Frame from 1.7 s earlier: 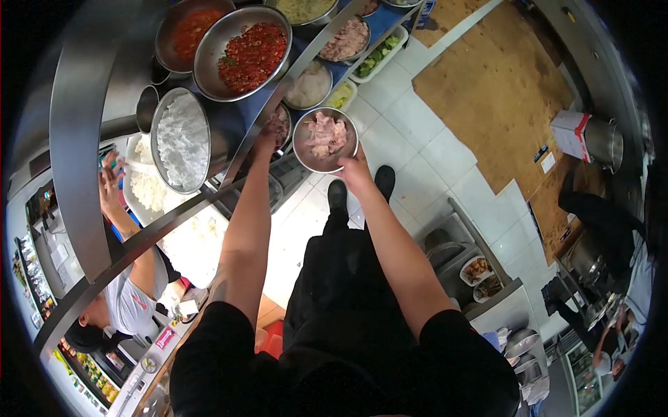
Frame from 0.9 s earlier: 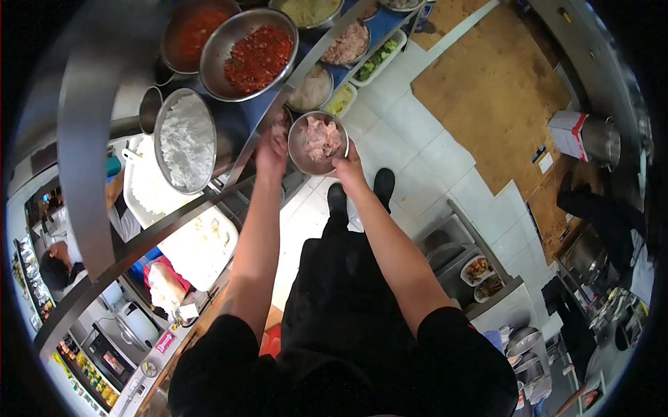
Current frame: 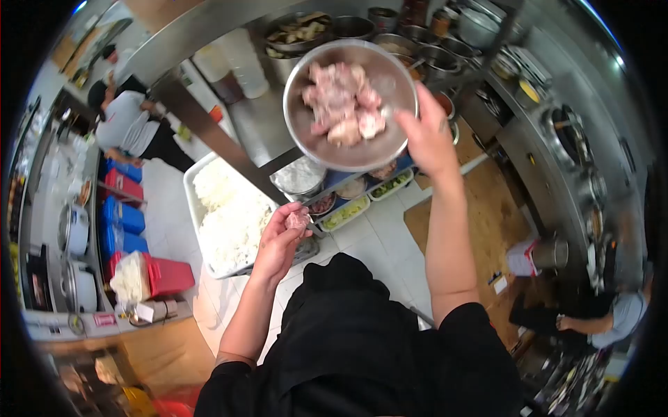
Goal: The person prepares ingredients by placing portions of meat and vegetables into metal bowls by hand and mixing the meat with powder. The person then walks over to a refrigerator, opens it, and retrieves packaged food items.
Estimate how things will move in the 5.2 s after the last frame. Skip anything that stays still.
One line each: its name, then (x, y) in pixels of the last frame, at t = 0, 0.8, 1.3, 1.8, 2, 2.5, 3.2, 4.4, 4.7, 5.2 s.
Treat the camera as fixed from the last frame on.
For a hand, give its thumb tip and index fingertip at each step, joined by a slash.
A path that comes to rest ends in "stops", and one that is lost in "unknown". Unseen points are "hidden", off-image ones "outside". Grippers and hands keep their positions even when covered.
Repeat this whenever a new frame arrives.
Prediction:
steel bowl of raw meat: (351, 105) (339, 327) outside outside outside hidden hidden hidden hidden hidden
small piece of raw meat: (297, 220) (347, 270) outside outside outside hidden hidden hidden hidden hidden
left hand: (297, 220)/(298, 204) (344, 277)/(362, 275) outside outside outside unknown
right hand: (400, 112)/(394, 84) (327, 332)/(347, 338) outside outside outside unknown

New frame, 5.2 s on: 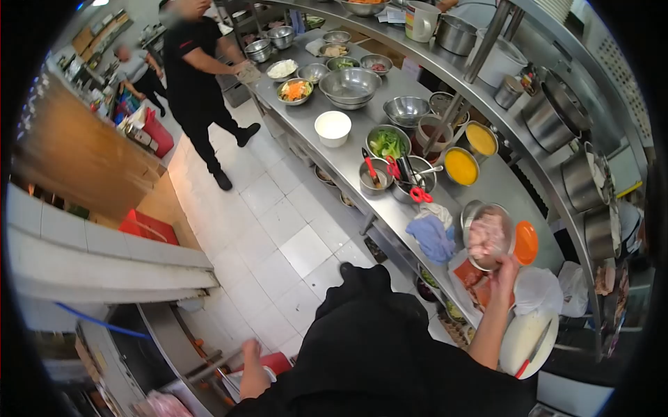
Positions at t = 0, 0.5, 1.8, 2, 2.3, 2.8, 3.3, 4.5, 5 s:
steel bowl of raw meat: (488, 236) (255, 110) (246, 40) (237, 43) (224, 39) (237, 29) (256, 8) (209, 14) (180, 24)
left hand: (252, 336)/(254, 339) (240, 159)/(244, 159) (151, 133)/(149, 136) (162, 114)/(161, 115) (226, 49)/(228, 47) (251, 40)/(253, 38) (239, 16)/(243, 14) (205, 23)/(207, 25) (173, 32)/(174, 33)
right hand: (501, 253)/(502, 247) (274, 130)/(278, 123) (264, 38)/(271, 42) (252, 45)/(260, 49) (232, 48)/(236, 52) (241, 38)/(244, 40) (260, 15)/(263, 16) (213, 15)/(215, 18) outside

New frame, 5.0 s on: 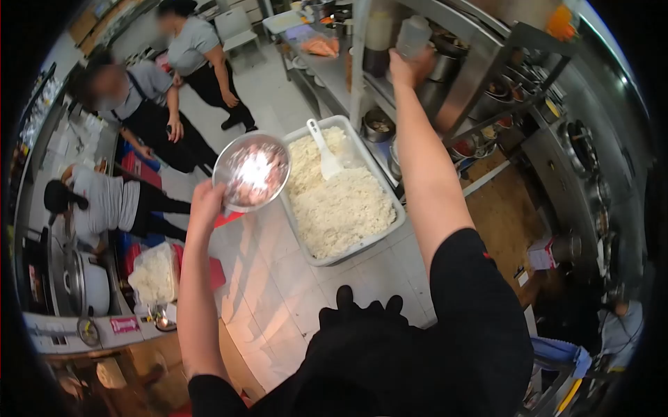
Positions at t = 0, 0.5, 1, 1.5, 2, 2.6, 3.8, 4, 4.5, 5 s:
steel bowl of raw meat: (252, 172) (255, 148) (313, 143) (484, 242) (510, 264) (483, 313) outside outside outside outside
clear squeeze bottle: (413, 40) (378, 89) (407, 43) hidden hidden hidden hidden hidden hidden hidden
left hand: (222, 187)/(229, 191) (227, 157)/(226, 166) (281, 153)/(282, 160) (474, 244)/(498, 233) (504, 272)/(521, 267) (466, 318)/(487, 324) outside outside outside outside
right hand: (394, 50)/(420, 44) (381, 92)/(363, 79) (391, 59)/(420, 55) (483, 257)/(492, 240) (506, 282)/(521, 272) (469, 328)/(487, 331) outside outside outside outside

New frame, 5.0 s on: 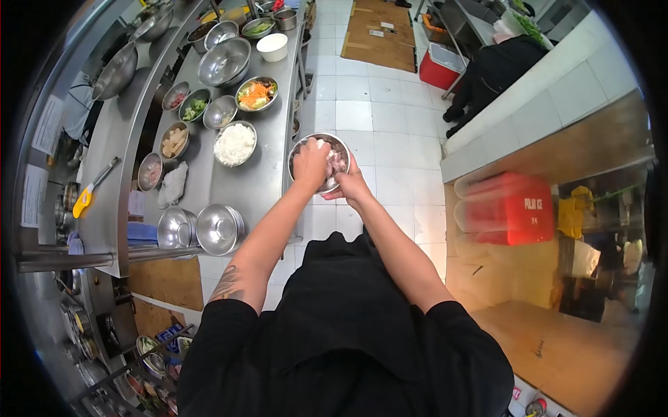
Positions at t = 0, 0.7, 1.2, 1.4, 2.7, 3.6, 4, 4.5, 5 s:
steel bowl of raw meat: (319, 163) (355, 125) (339, 131) (325, 141) hidden hidden hidden hidden hidden
small steel mixing bowl: (217, 228) (217, 228) (217, 228) (217, 228) (217, 228) (211, 224) (210, 245) (147, 297) (112, 249)
left hand: (324, 165)/(327, 150) (363, 134)/(369, 115) (352, 144)/(355, 122) (343, 150)/(332, 127) (183, 163)/(183, 183) (255, 376)/(259, 372) (207, 371)/(211, 369) (141, 361)/(143, 360) (86, 312)/(88, 312)
right hand: (336, 180)/(342, 148) (373, 134)/(366, 108) (359, 137)/(347, 109) (349, 145)/(337, 119) (183, 49)/(183, 49) (203, 203)/(197, 201) (216, 211)/(203, 213) (154, 298)/(154, 293) (116, 256)/(119, 250)

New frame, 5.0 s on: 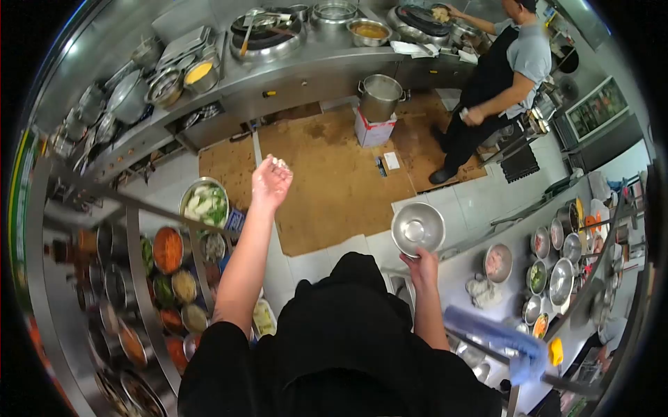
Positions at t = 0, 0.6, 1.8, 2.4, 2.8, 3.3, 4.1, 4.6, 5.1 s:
small steel mixing bowl: (417, 229) (342, 80) (333, 8) (327, 7) outside (331, 8) (326, 5) outside (326, 42)
left hand: (269, 157)/(272, 162) (268, 33)/(270, 36) (320, 20)/(322, 21) (318, 33)/(319, 36) (319, 39)/(320, 39) (320, 34)/(321, 32) (322, 24)/(320, 26) (321, 20)/(318, 21) (264, 15)/(263, 12)
right hand: (417, 248)/(417, 240) (352, 84)/(350, 83) (337, 11)/(336, 12) (332, 9)/(336, 6) (330, 2)/outside (339, 10)/(342, 5) (332, 8)/(337, 1) outside (331, 37)/(328, 32)

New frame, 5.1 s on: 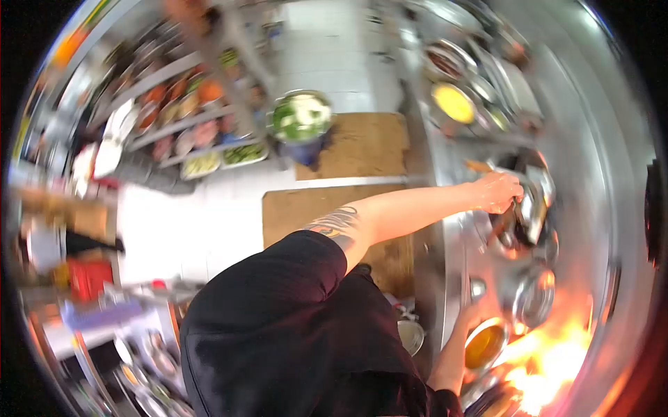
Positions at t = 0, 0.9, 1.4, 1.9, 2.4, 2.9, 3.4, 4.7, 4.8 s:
small steel mixing bowl: (473, 289) (232, 161) (192, 146) (188, 134) (178, 144) (192, 131) (191, 128) (168, 129) (167, 125)
pinch of shredded ginger: hidden hidden hidden (180, 134) (180, 146) (194, 133) (189, 131) hidden hidden
pinch of shredded carrot: hidden hidden hidden hidden hidden hidden (187, 113) (168, 130) (167, 128)
left hand: (504, 202)/(510, 201) (171, 145)/(171, 146) (188, 105)/(188, 102) (175, 128)/(180, 121) (170, 150)/(176, 145) (181, 141)/(186, 135) (180, 135)/(186, 129) (158, 136)/(162, 132) (157, 133)/(162, 129)
right hand: (479, 297)/(489, 293) (244, 159)/(242, 144) (201, 144)/(203, 134) (189, 142)/(196, 134) (184, 132)/(191, 130) (218, 79)/(225, 73) (189, 111)/(192, 108) (195, 74)/(200, 70) (195, 73)/(201, 69)

